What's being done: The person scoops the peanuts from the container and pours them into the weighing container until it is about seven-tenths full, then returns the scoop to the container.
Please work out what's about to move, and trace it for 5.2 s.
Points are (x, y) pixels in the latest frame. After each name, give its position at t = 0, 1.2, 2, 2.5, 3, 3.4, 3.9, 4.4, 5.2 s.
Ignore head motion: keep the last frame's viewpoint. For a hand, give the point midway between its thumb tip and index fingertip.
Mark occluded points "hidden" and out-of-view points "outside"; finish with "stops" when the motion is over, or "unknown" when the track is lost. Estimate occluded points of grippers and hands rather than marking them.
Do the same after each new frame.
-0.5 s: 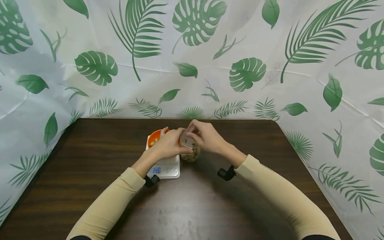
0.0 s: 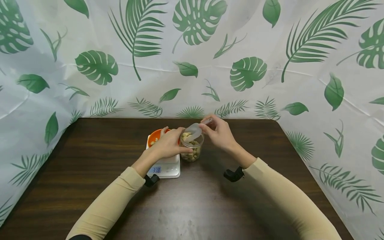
translucent plastic scoop: (195, 131) (201, 130) (203, 129) (203, 128) (200, 127) (196, 126) (193, 127) (190, 128) (189, 129)
scoopful of peanuts: (187, 136) (189, 132) (191, 130) (191, 129) (188, 129) (182, 129) (179, 131) (176, 132) (175, 133)
left hand: (196, 141) (197, 140) (195, 138) (190, 137) (182, 138) (178, 139) (173, 140) stops
right hand: (207, 124) (219, 126) (221, 126) (221, 124) (218, 123) (213, 122) (209, 122) (207, 123) (204, 124)

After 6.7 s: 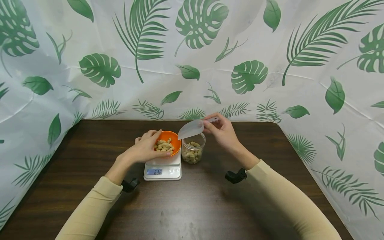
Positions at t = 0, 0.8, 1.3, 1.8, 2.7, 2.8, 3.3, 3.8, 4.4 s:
translucent plastic scoop: (194, 127) (201, 126) (204, 126) (204, 128) (202, 133) (202, 133) (199, 134) (197, 136) (192, 138)
left hand: (172, 141) (183, 139) (189, 138) (192, 139) (193, 140) (193, 140) (196, 141) stops
right hand: (210, 121) (218, 120) (221, 120) (221, 122) (217, 127) (217, 127) (211, 128) (206, 132) (199, 138)

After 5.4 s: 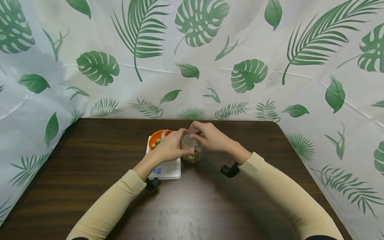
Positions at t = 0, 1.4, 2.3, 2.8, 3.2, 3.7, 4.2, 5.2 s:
translucent plastic scoop: (191, 139) (199, 133) (201, 132) (201, 130) (198, 130) (193, 130) (191, 128) (204, 125)
scoopful of peanuts: hidden (190, 138) (191, 135) (189, 133) (186, 134) (181, 135) (174, 136) hidden
left hand: (197, 141) (197, 141) (197, 141) (191, 136) (179, 139) (172, 141) stops
right hand: (196, 135) (215, 126) (220, 127) (220, 126) (217, 125) (210, 125) (207, 124) (222, 121)

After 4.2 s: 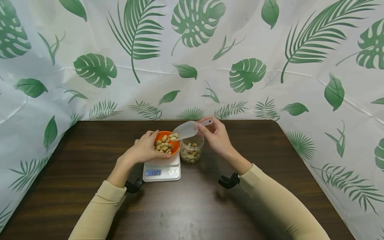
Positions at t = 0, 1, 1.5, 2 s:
translucent plastic scoop: (189, 129) (203, 126) (198, 134) (195, 139)
right hand: (205, 124) (221, 121) (213, 128) (207, 133)

